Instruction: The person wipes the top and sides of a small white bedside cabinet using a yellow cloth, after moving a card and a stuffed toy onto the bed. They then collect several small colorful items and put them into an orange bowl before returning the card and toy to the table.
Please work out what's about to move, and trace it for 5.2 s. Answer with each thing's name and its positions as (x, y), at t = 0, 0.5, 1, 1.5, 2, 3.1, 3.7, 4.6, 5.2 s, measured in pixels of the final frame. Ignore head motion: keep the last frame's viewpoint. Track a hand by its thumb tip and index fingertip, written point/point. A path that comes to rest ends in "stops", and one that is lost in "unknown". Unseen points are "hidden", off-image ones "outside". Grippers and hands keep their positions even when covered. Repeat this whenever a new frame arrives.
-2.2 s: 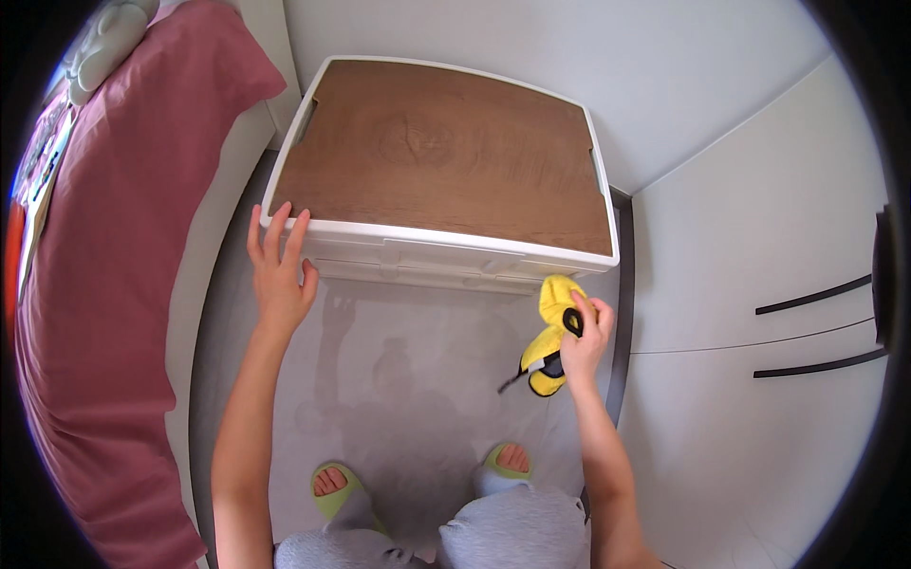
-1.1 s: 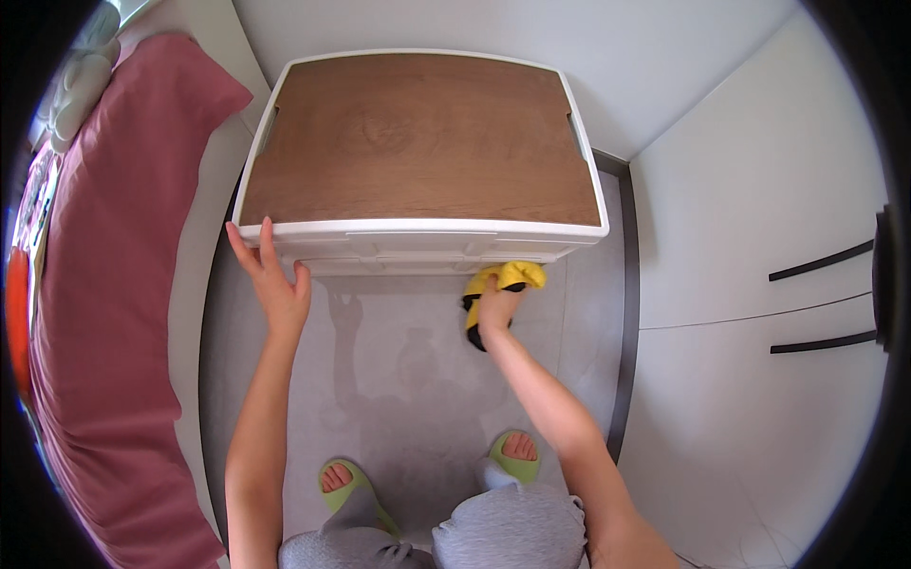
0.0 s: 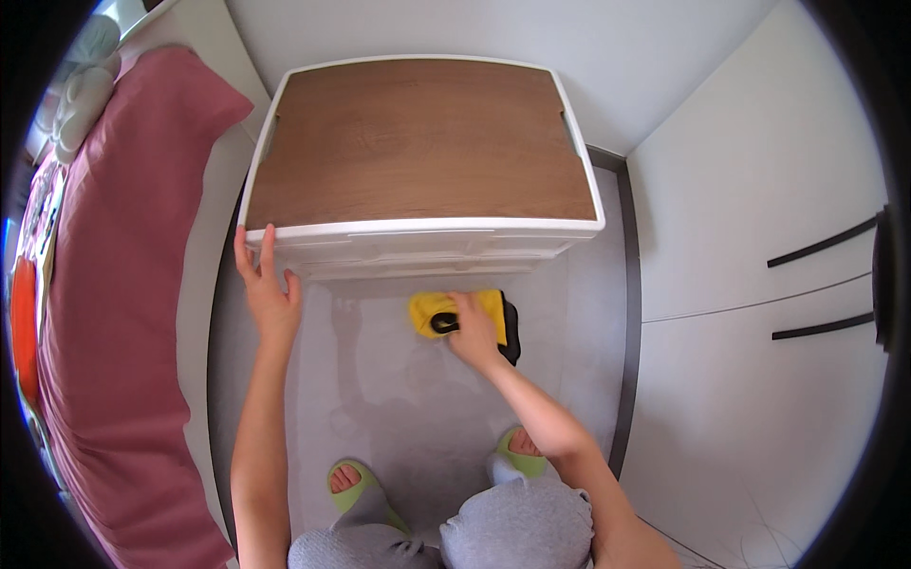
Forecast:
yellow cloth with black trim: (464, 316) (403, 289) (475, 290) (336, 297) (344, 298) (352, 292) (384, 309) (446, 309) (629, 255)
left hand: (287, 273)/(272, 226) (284, 277)/(274, 225) (279, 282)/(257, 233) (288, 288)/(290, 249) (291, 294)/(291, 253) (300, 297)/(288, 251) (302, 299)/(286, 251) (373, 304)/(391, 278) (505, 240)/(532, 214)
right hand: (462, 327)/(456, 295) (406, 301)/(404, 270) (483, 299)/(462, 275) (360, 298)/(328, 284) (338, 294)/(332, 276) (368, 292)/(354, 270) (399, 290)/(399, 280) (477, 296)/(495, 279) (647, 246)/(652, 230)

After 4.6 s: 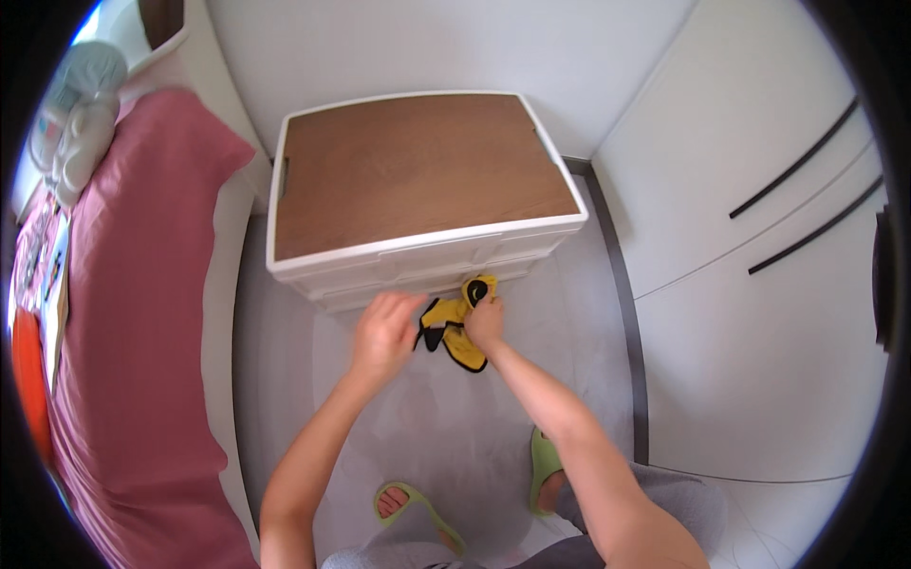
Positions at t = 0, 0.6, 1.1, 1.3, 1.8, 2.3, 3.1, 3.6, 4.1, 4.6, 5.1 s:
yellow cloth with black trim: (458, 323) (615, 239) (474, 311) (508, 244) (525, 318) (447, 255) (420, 334) (402, 410) (430, 312) (434, 322) (415, 400)
small white cabinet with wooden top: (421, 193) (419, 190) (384, 257) (358, 261) (363, 277) (336, 274) (352, 261) (357, 235) stops
left hand: (405, 317)/(419, 290) (511, 243)/(531, 216) (369, 381)/(390, 375) (340, 398)/(364, 380) (278, 314)/(247, 311) (247, 229)/(234, 222) (396, 435)/(372, 405) (404, 425)/(368, 359) (374, 350)/(376, 301) (398, 343)/(397, 294) (399, 344)/(401, 294)
right hand: (485, 305)/(498, 288) (629, 227)/(630, 214) (480, 314)/(447, 302) (483, 195)/(474, 181) (501, 279)/(516, 282) (463, 252)/(442, 231) (436, 337)/(425, 313) (409, 411)/(404, 383) (418, 352)/(438, 289) (431, 332)/(434, 288) (419, 401)/(401, 377)

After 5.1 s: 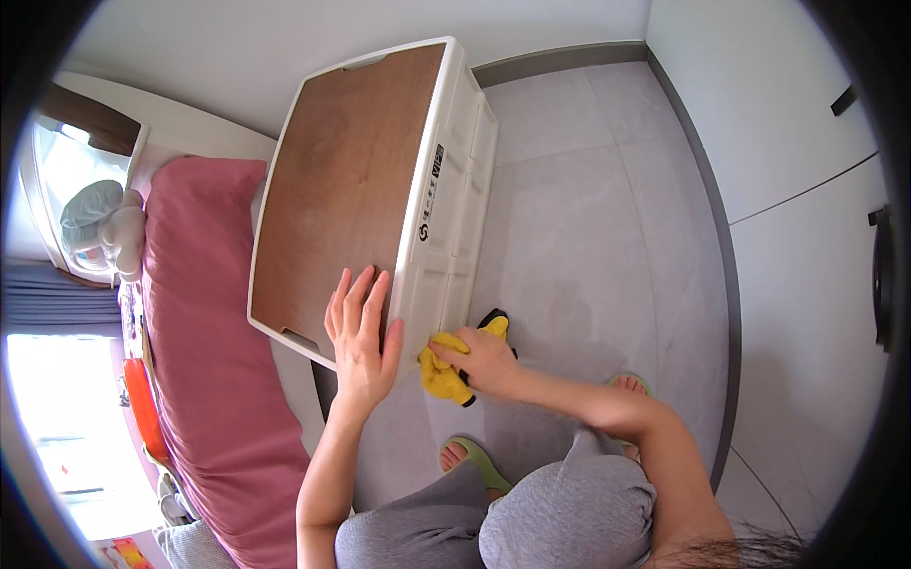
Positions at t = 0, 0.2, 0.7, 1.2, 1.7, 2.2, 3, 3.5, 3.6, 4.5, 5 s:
yellow cloth with black trim: (453, 363) (467, 282) (481, 333) (470, 358) (483, 327) (502, 369) (442, 122) (441, 281) (450, 260) (464, 243) (476, 280)
left hand: (396, 325)/(383, 277) (402, 328)/(389, 277) (402, 327)/(389, 280) (400, 327)/(389, 283) (401, 328)/(390, 282) (402, 323)/(392, 279) (438, 228)/(408, 172) (415, 220)/(403, 179) (416, 220)/(404, 180) (415, 233)/(419, 183) (410, 233)/(414, 183)
right hand: (461, 361)/(434, 342) (474, 303)/(467, 262) (487, 343)/(468, 312) (475, 358)/(451, 337) (485, 318)/(475, 284) (486, 345)/(474, 328) (453, 147)/(432, 108) (456, 298)/(432, 248) (456, 275)/(432, 229) (471, 268)/(457, 221) (475, 296)/(465, 264)

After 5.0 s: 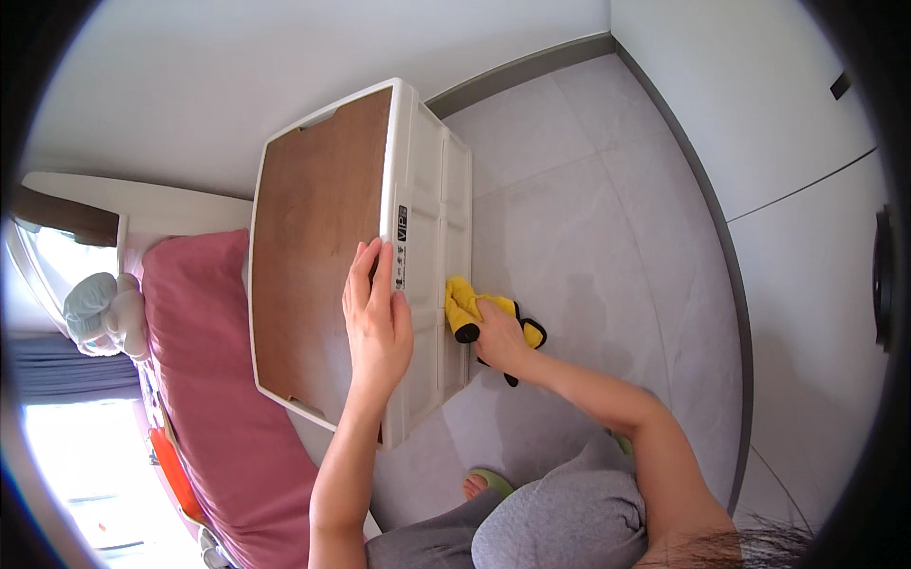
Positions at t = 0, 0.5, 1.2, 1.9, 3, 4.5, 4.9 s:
yellow cloth with black trim: (475, 316) (485, 271) (488, 332) (439, 128) (542, 78) (539, 178) (491, 226)
small white cabinet with wooden top: (360, 260) (360, 260) (360, 271) (341, 268) (389, 200) stops
left hand: (394, 296)/(389, 246) (402, 296)/(391, 243) (389, 348)/(372, 290) (377, 394)/(365, 340) (375, 316)/(382, 254) (434, 214)/(444, 168) (429, 214)/(437, 172)
right hand: (476, 331)/(462, 302) (480, 262)/(475, 236) (484, 329)/(481, 318) (390, 155)/(395, 136) (552, 62)/(560, 86) (520, 196)/(533, 159) (501, 237)/(479, 208)

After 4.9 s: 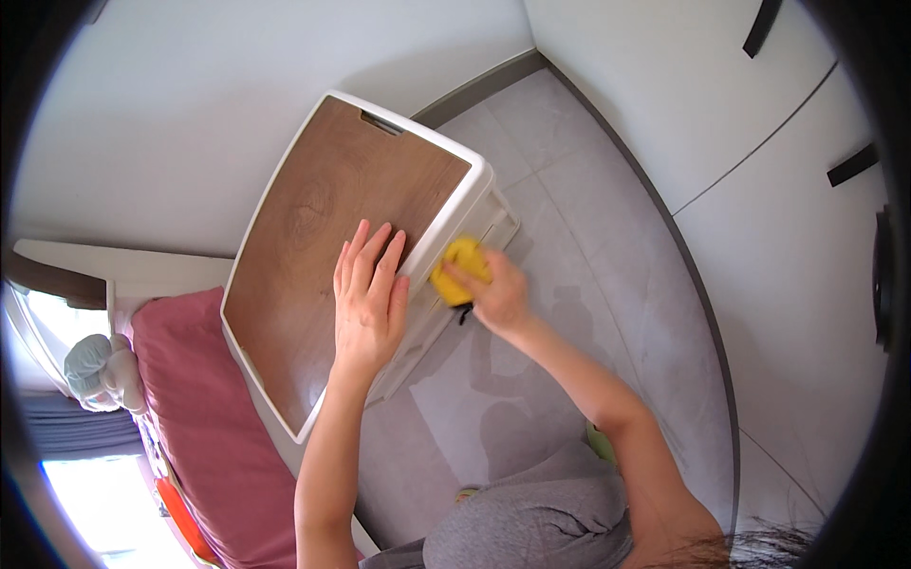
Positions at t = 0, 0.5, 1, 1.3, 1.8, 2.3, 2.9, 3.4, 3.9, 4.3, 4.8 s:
yellow cloth with black trim: (461, 273) (504, 255) (488, 331) (508, 274) (439, 370) (482, 331) (496, 317) (505, 333) (567, 268) (535, 296) (513, 275)
left hand: (399, 274)/(403, 234) (405, 273)/(415, 237) (405, 272)/(415, 237) (406, 275)/(416, 240) (407, 274)/(417, 243) (413, 269)/(424, 236) unknown
right hand: (472, 281)/(448, 258) (495, 249)/(502, 251) (483, 308)/(484, 301) (502, 268)/(509, 261) (424, 407)/(404, 404) (458, 345)/(446, 321) (479, 326)/(455, 302) (456, 345)/(459, 333) (530, 254)/(526, 241) (488, 305)/(478, 287) (528, 234)/(519, 228)

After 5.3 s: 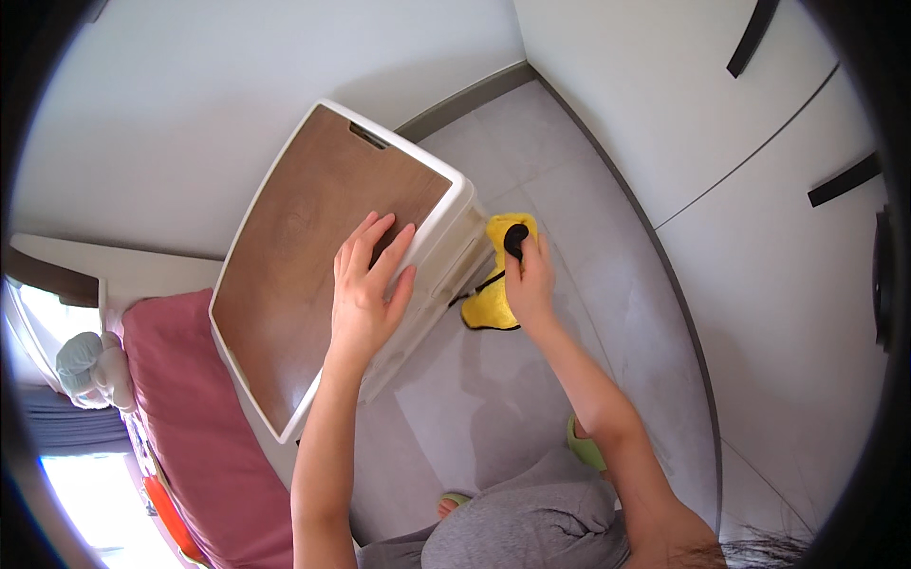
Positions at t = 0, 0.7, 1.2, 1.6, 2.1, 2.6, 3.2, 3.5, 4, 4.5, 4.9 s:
yellow cloth with black trim: (500, 273) (451, 322) (495, 261) (488, 189) (524, 246) (527, 352) (407, 268) (382, 168) (418, 284) (455, 301) (440, 292)
small white cabinet with wooden top: (347, 262) (347, 262) (347, 262) (347, 262) (353, 261) (338, 290) (336, 299) stops
left hand: (402, 271)/(409, 232) (391, 261)/(409, 230) (390, 260)/(412, 235) (390, 263)/(410, 237) (421, 283)/(426, 226) (376, 414)/(396, 398) (371, 365)/(363, 335) (383, 357)/(377, 326) (379, 362)/(374, 328) (419, 312)/(391, 264) (396, 285)/(384, 249)
right hand: (507, 253)/(510, 236) (442, 304)/(443, 294) (496, 209)/(479, 211) (455, 234)/(459, 218) (495, 193)/(497, 211) (502, 328)/(507, 338) (390, 275)/(408, 264) (371, 176)/(393, 174) (402, 296)/(415, 289) (445, 306)/(456, 317) (423, 298)/(419, 267)

